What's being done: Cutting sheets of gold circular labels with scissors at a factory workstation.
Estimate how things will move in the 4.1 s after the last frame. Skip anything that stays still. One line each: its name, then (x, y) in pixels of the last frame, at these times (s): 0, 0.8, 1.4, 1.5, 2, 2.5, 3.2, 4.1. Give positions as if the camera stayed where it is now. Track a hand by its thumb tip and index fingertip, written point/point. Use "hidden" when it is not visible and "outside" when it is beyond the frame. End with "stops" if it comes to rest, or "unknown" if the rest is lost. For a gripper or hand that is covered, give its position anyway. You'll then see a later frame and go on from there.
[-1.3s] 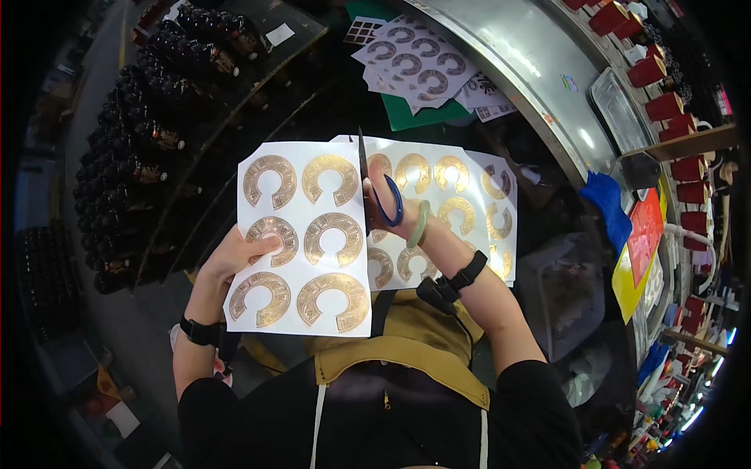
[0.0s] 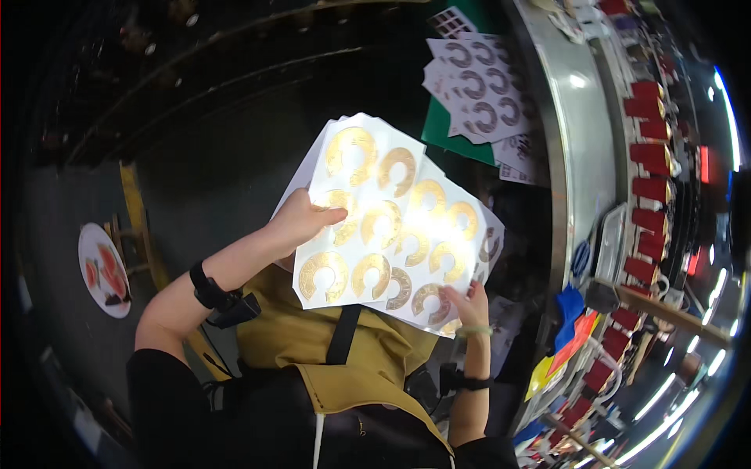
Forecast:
cut sheet with six gold labels: (356, 220) (353, 212) (398, 226) (413, 235) (435, 266) (448, 266) (451, 287) hidden
stack of large gold label sheets: (420, 244) (442, 250) (442, 250) (442, 250) (358, 213) (363, 216) (370, 212) (571, 165)
left hand: (341, 214)/(340, 204) (335, 216)/(335, 206) (383, 222)/(383, 203) (396, 229)/(397, 209) (348, 207)/(350, 142) (311, 198)/(311, 183) (327, 180)/(341, 162) (532, 130)/(523, 128)
right hand: (447, 289)/(466, 283) (533, 149)/(528, 150) (445, 238)/(441, 220) (438, 257)/(442, 232) (452, 293)/(467, 274) (460, 291)/(464, 281) (461, 322)/(468, 299) (547, 223)/(542, 207)

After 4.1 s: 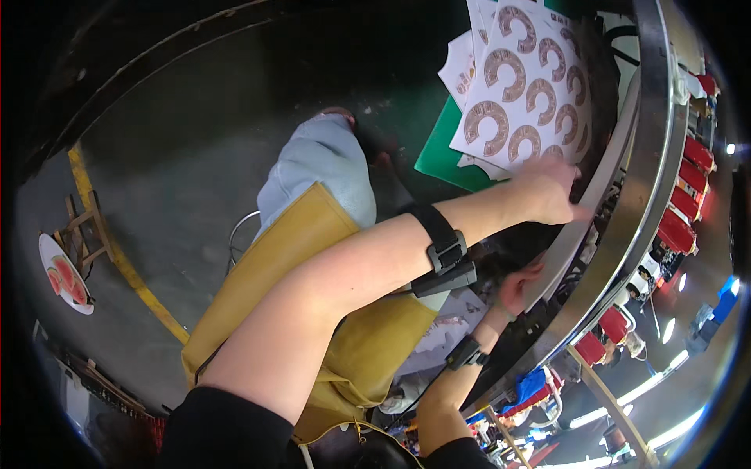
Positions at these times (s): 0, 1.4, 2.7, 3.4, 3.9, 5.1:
stack of large gold label sheets: (590, 205) hidden (520, 215) (477, 111) (469, 107) (521, 95)
loose pile of gold label sheets: (526, 88) (502, 120) (484, 106) (427, 128) (418, 144) hidden
left hand: (580, 208)/(567, 185) (534, 148)/(547, 116) (449, 194)/(477, 166) (409, 136)/(397, 126) (440, 113)/(415, 93) (571, 120)/(568, 103)
right hand: (542, 281)/(543, 256) (574, 212)/(575, 196) (542, 229)/(546, 220) (541, 202)/(536, 197) (515, 188)/(512, 186) (459, 314)/(480, 308)

